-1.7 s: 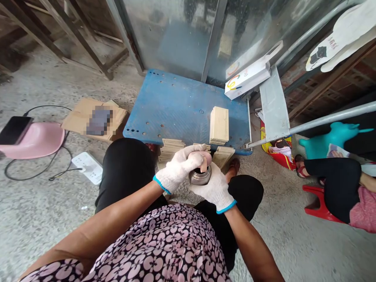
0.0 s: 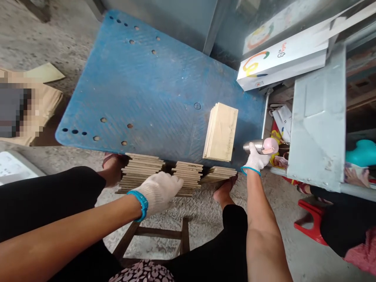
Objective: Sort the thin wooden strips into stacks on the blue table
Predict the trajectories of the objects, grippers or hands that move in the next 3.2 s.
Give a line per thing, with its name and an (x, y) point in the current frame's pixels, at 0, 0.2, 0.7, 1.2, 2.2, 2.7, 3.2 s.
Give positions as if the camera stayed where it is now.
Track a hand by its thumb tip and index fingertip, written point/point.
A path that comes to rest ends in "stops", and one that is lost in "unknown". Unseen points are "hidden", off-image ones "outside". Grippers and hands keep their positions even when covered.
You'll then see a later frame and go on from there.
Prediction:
bunch of thin wooden strips: (223, 132) (223, 132) (223, 132) (223, 132) (224, 128) (226, 129) (230, 129)
left hand: (168, 206)/(176, 188) (168, 207)/(174, 189) (168, 209)/(175, 192) (207, 175)/(208, 158) (212, 153)/(210, 155) (218, 152)/(214, 154) (227, 137)/(224, 142)

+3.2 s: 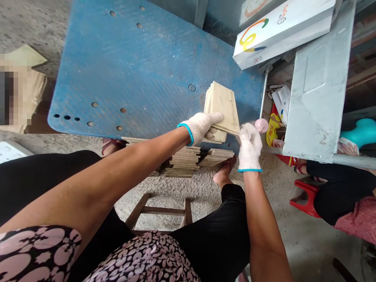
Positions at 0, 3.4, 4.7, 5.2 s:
bunch of thin wooden strips: (225, 109) (213, 183) (212, 165) (212, 164)
left hand: (222, 118)/(220, 123) (180, 205)/(170, 202) (175, 204)/(173, 205) (175, 203)/(177, 199)
right hand: (242, 130)/(243, 125) (223, 188)/(220, 185) (219, 164)/(219, 165) (229, 140)/(229, 141)

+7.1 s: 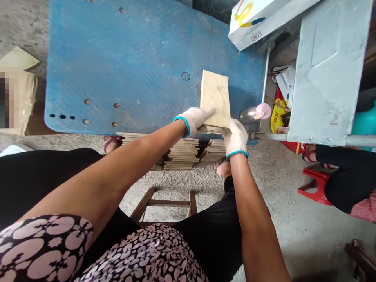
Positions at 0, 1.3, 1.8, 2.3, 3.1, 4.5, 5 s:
bunch of thin wooden strips: (216, 99) (239, 209) hidden hidden (211, 166) (211, 157) (211, 157)
right hand: (231, 120)/(230, 120) (258, 227)/(254, 212) unknown

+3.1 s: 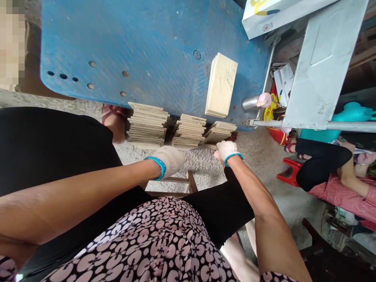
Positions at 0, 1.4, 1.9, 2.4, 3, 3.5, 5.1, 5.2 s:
bunch of thin wooden strips: (211, 146) (212, 138) stops
bunch of thin wooden strips: (223, 85) (223, 85) (223, 85) (222, 85) (223, 82) (230, 87) (240, 177) (232, 175)
right hand: (219, 151)/(220, 150) (228, 119)/(230, 116) unknown

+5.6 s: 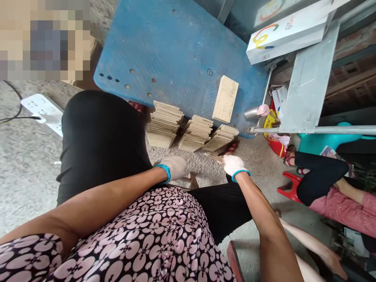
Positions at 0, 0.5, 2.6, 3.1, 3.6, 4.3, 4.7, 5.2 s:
bunch of thin wooden strips: (214, 157) (210, 151) (216, 143) stops
bunch of thin wooden strips: (226, 99) (226, 99) (225, 99) (226, 98) (227, 98) (233, 93) (246, 122) (213, 159)
left hand: (186, 171)/(182, 171) (187, 173)/(183, 173) (216, 117)/(218, 116) (215, 116)/(216, 117) (221, 111)/(219, 114) (234, 106)/(234, 109) (208, 152)/(204, 157) (186, 154)/(184, 149)
right hand: (225, 164)/(225, 162) (217, 154)/(216, 155) (230, 119)/(232, 121) unknown

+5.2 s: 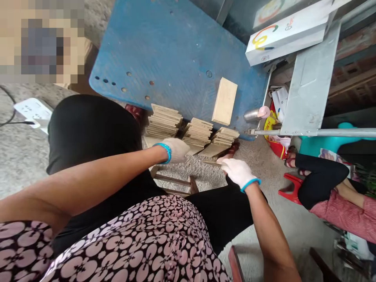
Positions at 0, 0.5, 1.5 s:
bunch of thin wooden strips: (214, 163) (213, 152) (215, 147)
right hand: (224, 166)/(222, 165) (216, 159)/(215, 159) (220, 145)/(219, 144)

